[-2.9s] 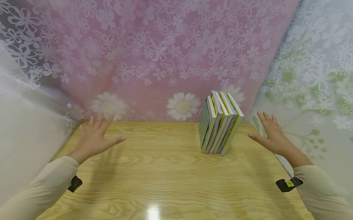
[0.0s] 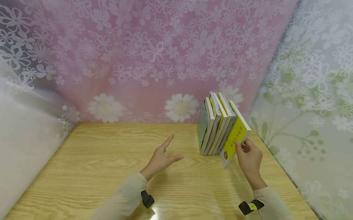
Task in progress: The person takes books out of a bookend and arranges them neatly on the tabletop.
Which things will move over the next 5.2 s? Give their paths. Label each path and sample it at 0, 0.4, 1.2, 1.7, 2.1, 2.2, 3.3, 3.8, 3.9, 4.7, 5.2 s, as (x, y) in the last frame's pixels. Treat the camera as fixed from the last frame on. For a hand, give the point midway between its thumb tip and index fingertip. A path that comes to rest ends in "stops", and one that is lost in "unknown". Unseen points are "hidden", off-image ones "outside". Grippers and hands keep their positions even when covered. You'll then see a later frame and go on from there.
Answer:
yellow book with two figures and a chest on the cover: (236, 136) (239, 142) (247, 155) (234, 164) (217, 166) (215, 166) (195, 166) (177, 160) (169, 159) (135, 150) (121, 151)
left hand: (182, 144) (189, 145) (200, 147) (205, 150) (202, 153) (201, 154) (185, 160) (168, 154) (161, 152) (128, 147) (115, 147)
right hand: (241, 139) (246, 146) (265, 160) (257, 165) (238, 164) (236, 164) (219, 159) (231, 149) (234, 145) (237, 131) (237, 128)

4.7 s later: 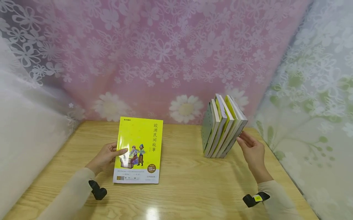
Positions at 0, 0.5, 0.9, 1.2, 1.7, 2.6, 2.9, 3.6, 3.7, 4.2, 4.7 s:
yellow book with two figures and a chest on the cover: (139, 150) (125, 150) (120, 154) (119, 155) (117, 156) (114, 157) stops
green illustrated book: (234, 128) (235, 128) (237, 129) (237, 129) (237, 129) (240, 136) (240, 139) (243, 145) (244, 145) (244, 147) (249, 151)
left hand: (132, 147) (119, 146) (116, 149) (115, 150) (114, 152) (106, 155) (105, 153) (102, 150) (102, 149) (105, 147) (116, 143)
right hand: (243, 134) (242, 131) (242, 130) (242, 130) (243, 131) (243, 136) (245, 138) (249, 143) (250, 143) (253, 145) (259, 149)

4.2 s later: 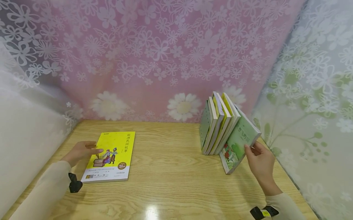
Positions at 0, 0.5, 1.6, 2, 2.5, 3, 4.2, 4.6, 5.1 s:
green illustrated book: (239, 141) (242, 146) (246, 154) (231, 156) (212, 157) (196, 157) (185, 159) (177, 159) (159, 155)
left hand: (104, 146) (114, 142) (147, 144) (157, 146) (169, 148) (176, 148) (175, 156) (168, 155) (151, 152)
right hand: (250, 142) (256, 146) (267, 157) (253, 157) (233, 155) (218, 152) (208, 148) (217, 148) (235, 148)

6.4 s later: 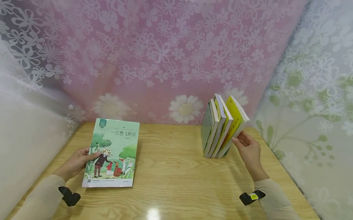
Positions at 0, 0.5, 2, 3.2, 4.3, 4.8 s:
yellow book with a red-caped figure on the cover: (234, 125) (234, 125) (236, 131) (237, 137) (246, 150) (248, 156)
left hand: (105, 151) (107, 154) (103, 154) (102, 146) (133, 145) (152, 148)
right hand: (239, 133) (238, 130) (244, 138) (244, 146) (261, 157) (268, 161)

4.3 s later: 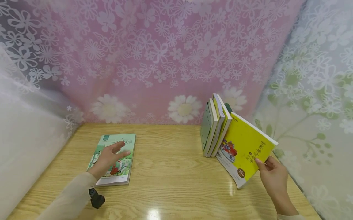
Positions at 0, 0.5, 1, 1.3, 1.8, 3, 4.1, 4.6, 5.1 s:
yellow book with a red-caped figure on the cover: (245, 150) (248, 155) (232, 161) (218, 161) (200, 158) (185, 159) (146, 151) (120, 147) (108, 151)
left hand: (132, 146) (151, 148) (168, 150) (177, 152) (178, 155) (174, 159) (137, 154) (112, 152) (100, 153)
right hand: (260, 156) (267, 160) (251, 161) (237, 159) (219, 155) (206, 154) (229, 140) (228, 131) (228, 127)

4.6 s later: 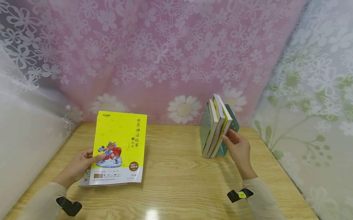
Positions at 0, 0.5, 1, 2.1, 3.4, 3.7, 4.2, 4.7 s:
yellow book with a red-caped figure on the cover: (120, 147) (107, 151) (107, 155) (110, 158) stops
white book with red lettering and food photo: (223, 127) (222, 126) (224, 126) (223, 127) (226, 134) (227, 137) (230, 142) (232, 147)
left hand: (111, 152) (99, 153) (102, 157) (99, 159) (95, 148) (102, 144) (119, 142) (138, 142)
right hand: (228, 132) (228, 128) (227, 127) (227, 128) (229, 136) (231, 139) (237, 145) (243, 150)

